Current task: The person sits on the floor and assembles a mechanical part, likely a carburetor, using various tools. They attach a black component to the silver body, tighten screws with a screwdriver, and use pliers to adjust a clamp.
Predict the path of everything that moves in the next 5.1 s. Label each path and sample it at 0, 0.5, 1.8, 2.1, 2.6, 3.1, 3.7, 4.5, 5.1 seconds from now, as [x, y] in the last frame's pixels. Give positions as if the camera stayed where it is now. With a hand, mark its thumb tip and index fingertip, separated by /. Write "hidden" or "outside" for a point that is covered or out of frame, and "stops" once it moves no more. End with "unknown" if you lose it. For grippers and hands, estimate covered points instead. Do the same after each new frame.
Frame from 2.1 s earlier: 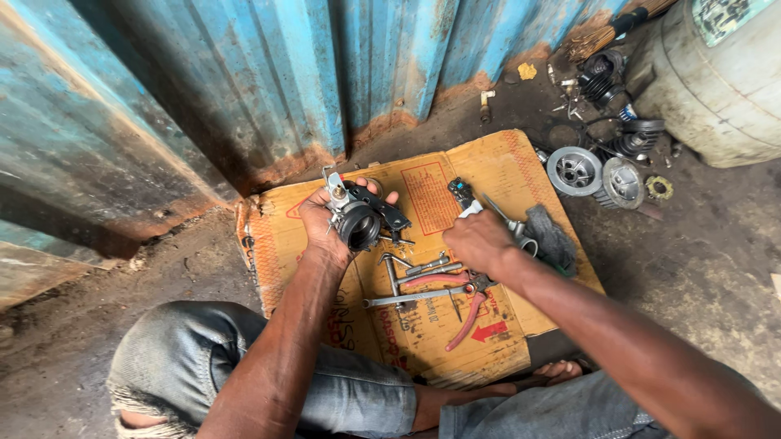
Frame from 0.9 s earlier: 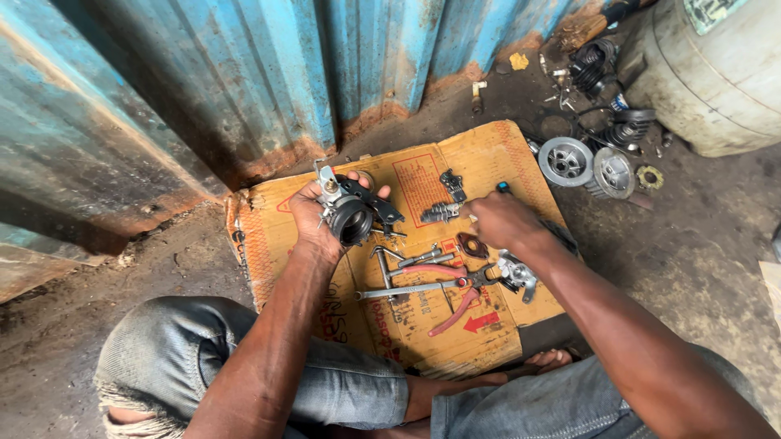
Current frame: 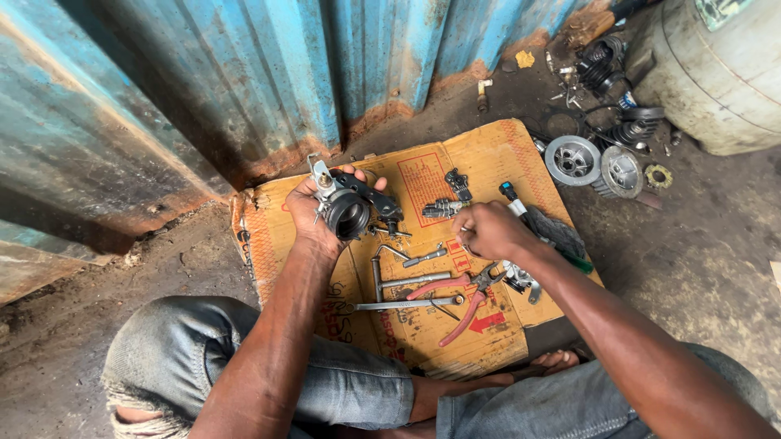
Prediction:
silver intake body with black rubber boot and bracket: [342, 206] [337, 201] [342, 208] [345, 206] [343, 206] [340, 207] [354, 215] [389, 241] [392, 241]
grey fuel injector: [442, 209] [442, 209] [442, 209] [442, 209] [442, 209] [450, 161] [452, 179] stops
left hand: [319, 178]/[337, 168] [315, 177]/[331, 165] [318, 180]/[339, 169] [324, 180]/[343, 168] [317, 179]/[342, 167] [316, 180]/[340, 167] [337, 181]/[353, 177] [377, 209]/[394, 212] [381, 208]/[395, 212]
right hand: [462, 235]/[454, 232] [419, 274]/[408, 243] [479, 216]/[455, 205] [446, 202]/[456, 160] [434, 226]/[433, 196] [467, 175]/[458, 158] [437, 236]/[426, 233] [408, 221]/[401, 215] [409, 224]/[410, 220]

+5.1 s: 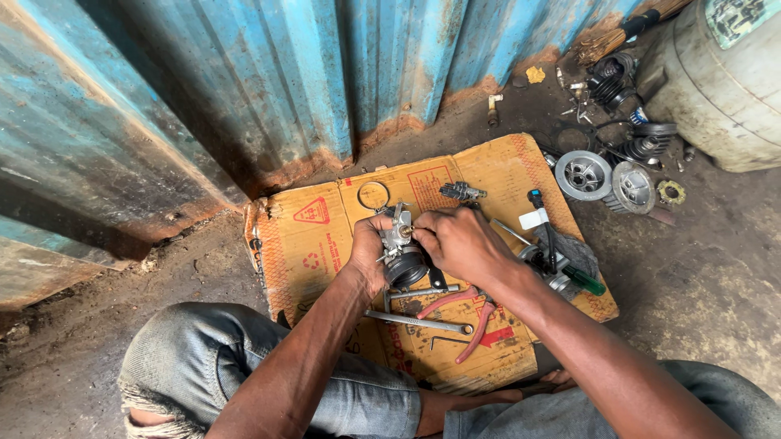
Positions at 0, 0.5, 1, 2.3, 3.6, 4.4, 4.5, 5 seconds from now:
right hand: [419, 235]/[420, 232] [415, 235]/[415, 227] [431, 240]/[421, 235] [419, 238]/[425, 232] [422, 238]/[428, 232] [420, 252]/[425, 235] [420, 253]/[426, 237] [430, 233]/[430, 229]

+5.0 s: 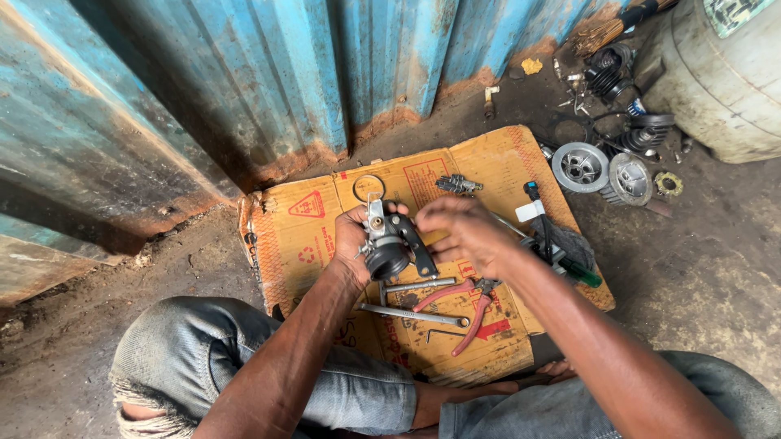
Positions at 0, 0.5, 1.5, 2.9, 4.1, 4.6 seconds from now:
silver intake body with black rubber boot and bracket: [384, 244] [372, 232] [389, 241] [386, 243] [380, 243] [373, 232]
short steel socket bit: hidden hidden [409, 201] [400, 207] [395, 216] [403, 215]
left hand: [371, 210]/[392, 205] [357, 206]/[375, 199] [380, 216]/[396, 213] [377, 215]/[393, 215] [370, 212]/[384, 211] [359, 197]/[389, 198]
right hand: [423, 224]/[423, 221] [430, 265]/[433, 253] [408, 214]/[411, 189] [401, 215]/[410, 207] [399, 222]/[406, 218] [422, 228]/[417, 212]

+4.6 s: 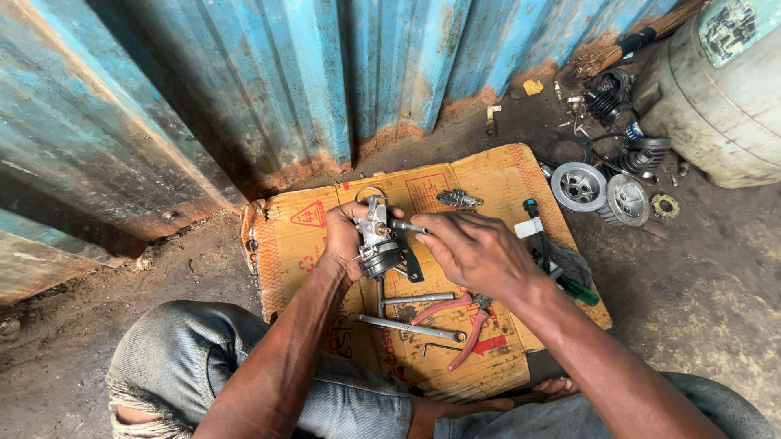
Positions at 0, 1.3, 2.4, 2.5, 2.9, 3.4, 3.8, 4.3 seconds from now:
silver intake body with black rubber boot and bracket: [377, 241] [366, 242] [332, 225] [332, 223] [332, 219] [323, 214] [330, 213] [340, 220]
long steel socket wrench: [410, 327] [403, 324] [447, 284] [457, 266] [469, 282] [487, 306] stops
short steel socket bit: [409, 227] [405, 217] hidden hidden [424, 263] stops
left hand: [365, 207]/[394, 209] [357, 213]/[376, 208] [315, 194]/[338, 193] [315, 192]/[340, 194] [312, 192]/[338, 189] [293, 181]/[312, 180] [300, 188]/[319, 186] [315, 190]/[336, 193]
right hand: [426, 239]/[422, 224] [450, 334]/[441, 331] [409, 283]/[405, 268] [422, 265]/[420, 258] [427, 283]/[437, 262] [380, 250]/[370, 248] [417, 256]/[406, 258] [428, 245]/[432, 230]

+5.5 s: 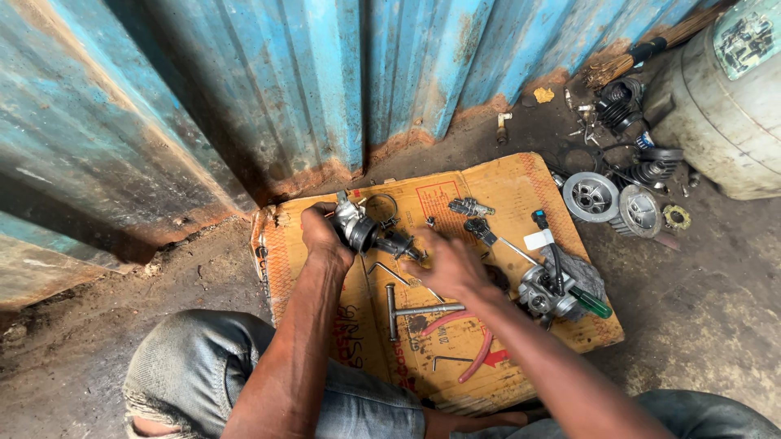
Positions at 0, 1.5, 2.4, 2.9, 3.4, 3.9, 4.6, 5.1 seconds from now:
silver intake body with black rubber boot and bracket: [355, 224] [351, 225] [395, 222] [395, 223] [410, 231] [420, 241] [400, 221] [408, 224]
metal hose clamp ring: [381, 209] [436, 217] [459, 238] [474, 219] [465, 221] [456, 210] [471, 217] [449, 214]
left hand: [329, 202]/[340, 203] [319, 210]/[329, 208] [378, 209]/[380, 208] [381, 215]/[382, 212] [393, 222]/[399, 220] [409, 241]/[418, 232] [386, 230]/[371, 200] [393, 229]/[380, 202]
right hand: [406, 265]/[412, 231] [433, 211]/[437, 209] [461, 234]/[457, 214] [476, 208]/[472, 192] [429, 263]/[447, 204] [432, 270]/[453, 219] [480, 224]/[477, 183] [443, 244]/[455, 183]

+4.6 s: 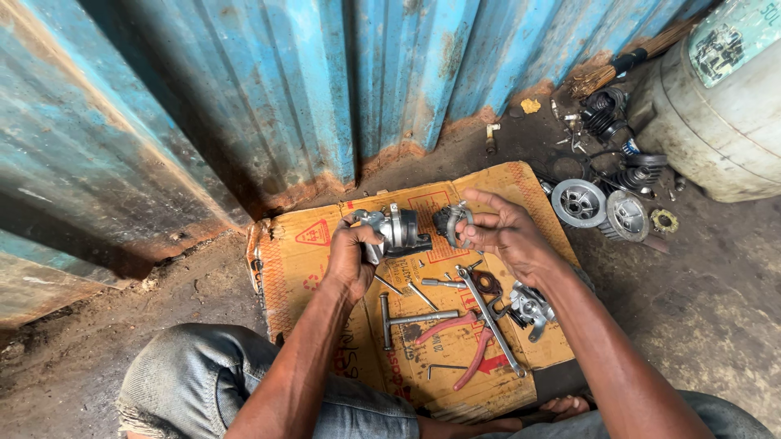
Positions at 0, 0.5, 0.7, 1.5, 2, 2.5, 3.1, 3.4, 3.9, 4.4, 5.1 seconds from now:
silver intake body with black rubber boot and bracket: [392, 232] [399, 235] [402, 235] [401, 241] [396, 240] [395, 246] [390, 243] [396, 247] [404, 249] [403, 234] [427, 306]
metal hose clamp ring: [460, 227] [438, 225] [435, 228] [431, 230] [421, 231] [410, 243] [456, 216] [440, 232] [429, 242] [432, 229] [425, 258]
left hand: [377, 241]/[364, 212] [384, 240]/[372, 214] [386, 241]/[373, 218] [389, 242]/[391, 223] [375, 242]/[396, 228] [376, 228]/[395, 229] [375, 219]/[385, 220] [384, 223]/[390, 224] [397, 227]/[390, 224] [405, 226]/[393, 209] [446, 293]/[442, 241]
right hand: [468, 234]/[466, 194] [432, 253]/[443, 195] [432, 255]/[434, 205] [426, 259]/[430, 208] [415, 264]/[422, 194] [409, 277]/[410, 209] [447, 242]/[452, 185] [435, 256]/[436, 204] [424, 279]/[419, 208] [411, 263]/[437, 197] [423, 257]/[414, 237]

